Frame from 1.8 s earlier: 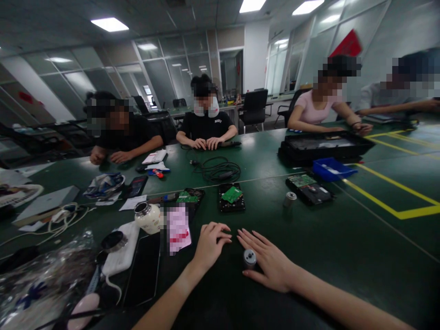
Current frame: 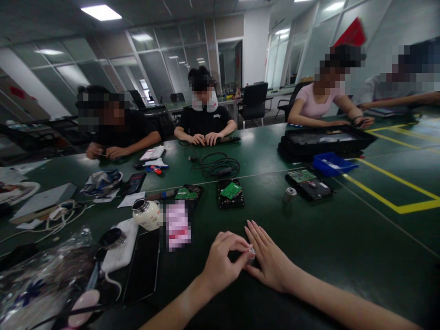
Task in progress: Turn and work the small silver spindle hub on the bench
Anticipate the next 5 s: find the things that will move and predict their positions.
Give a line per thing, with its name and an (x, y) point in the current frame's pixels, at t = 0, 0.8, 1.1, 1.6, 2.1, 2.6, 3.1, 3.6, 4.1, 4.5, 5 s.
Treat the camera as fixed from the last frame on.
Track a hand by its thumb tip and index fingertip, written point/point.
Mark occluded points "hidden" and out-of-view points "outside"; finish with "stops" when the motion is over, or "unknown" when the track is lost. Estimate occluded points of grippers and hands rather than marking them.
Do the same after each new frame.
left hand: (251, 252)/(249, 252) (251, 253)/(250, 249) (234, 233)/(234, 231) (236, 237)/(235, 240) (244, 247)/(246, 254) (244, 246)/(239, 252) (226, 227)/(217, 234) (245, 247)/(235, 255) (228, 227)/(217, 233) (231, 230)/(217, 238) (241, 245)/(233, 255)
right hand: (243, 265)/(244, 230) (244, 264)/(242, 230) (243, 266)/(238, 232) (243, 269)/(234, 236) stops

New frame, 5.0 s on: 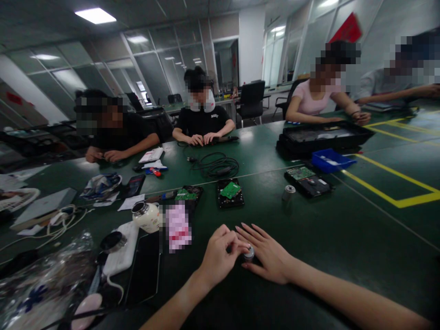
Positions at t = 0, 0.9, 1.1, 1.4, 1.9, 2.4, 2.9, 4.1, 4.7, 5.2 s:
left hand: (241, 245)/(234, 254) (262, 281)/(245, 229) (258, 265)/(253, 238) (258, 266)/(256, 241) (259, 268)/(254, 241) (258, 268)/(255, 242) (258, 268)/(253, 240) (260, 268)/(254, 242) (258, 267)/(252, 239) (259, 268)/(251, 239)

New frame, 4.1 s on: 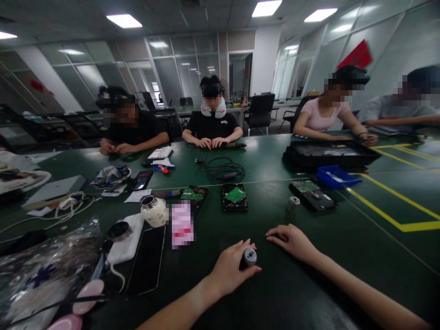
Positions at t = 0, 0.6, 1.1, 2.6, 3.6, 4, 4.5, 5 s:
left hand: (261, 273)/(257, 248) (260, 273)/(255, 244) (260, 273)/(254, 244) (260, 273)/(256, 246) (252, 253)/(253, 250) (235, 238)/(239, 234) (245, 242)/(248, 241) (248, 249)/(252, 249)
right hand: (268, 238)/(267, 234) (255, 253)/(251, 250) (252, 254)/(250, 252) (259, 244)/(258, 239) (259, 270)/(247, 241) (253, 273)/(241, 247) stops

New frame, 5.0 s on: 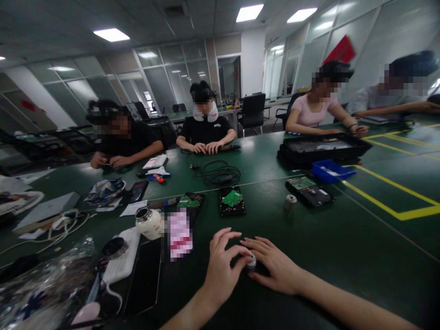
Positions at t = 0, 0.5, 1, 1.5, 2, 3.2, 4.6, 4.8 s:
left hand: (246, 254)/(250, 255) (248, 260)/(251, 254) (249, 260)/(256, 257) (247, 258)/(252, 254) (246, 260)/(253, 258) (251, 263)/(251, 248) (244, 250)/(243, 245) (234, 242)/(234, 238)

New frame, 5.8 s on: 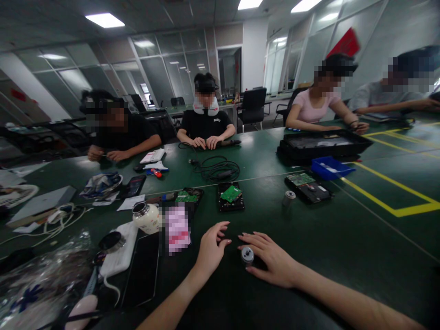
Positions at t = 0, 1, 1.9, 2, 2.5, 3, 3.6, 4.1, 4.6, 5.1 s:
left hand: (226, 240)/(230, 224) (247, 250)/(246, 252) (254, 270)/(261, 271) (252, 264)/(259, 263) (252, 257)/(250, 250) (249, 252)/(248, 249) (232, 239)/(233, 231) (246, 252)/(247, 249) (246, 254)/(251, 249) (241, 246)/(243, 243)
right hand: (250, 272)/(240, 249) (250, 272)/(238, 249) (252, 272)/(239, 249) (251, 271)/(238, 249) (249, 267)/(242, 243) (252, 257)/(243, 236) (250, 258)/(242, 246) stops

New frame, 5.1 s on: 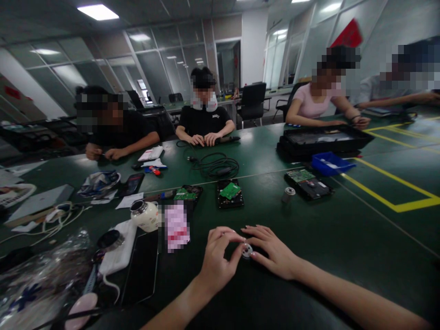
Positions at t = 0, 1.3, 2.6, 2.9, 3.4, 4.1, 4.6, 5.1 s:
left hand: (240, 243)/(242, 241) (242, 244)/(243, 243) (243, 249)/(246, 248) (240, 247)/(243, 250) (233, 237)/(230, 238) (226, 231)/(226, 229) (239, 241)/(241, 236) (242, 245)/(245, 242)

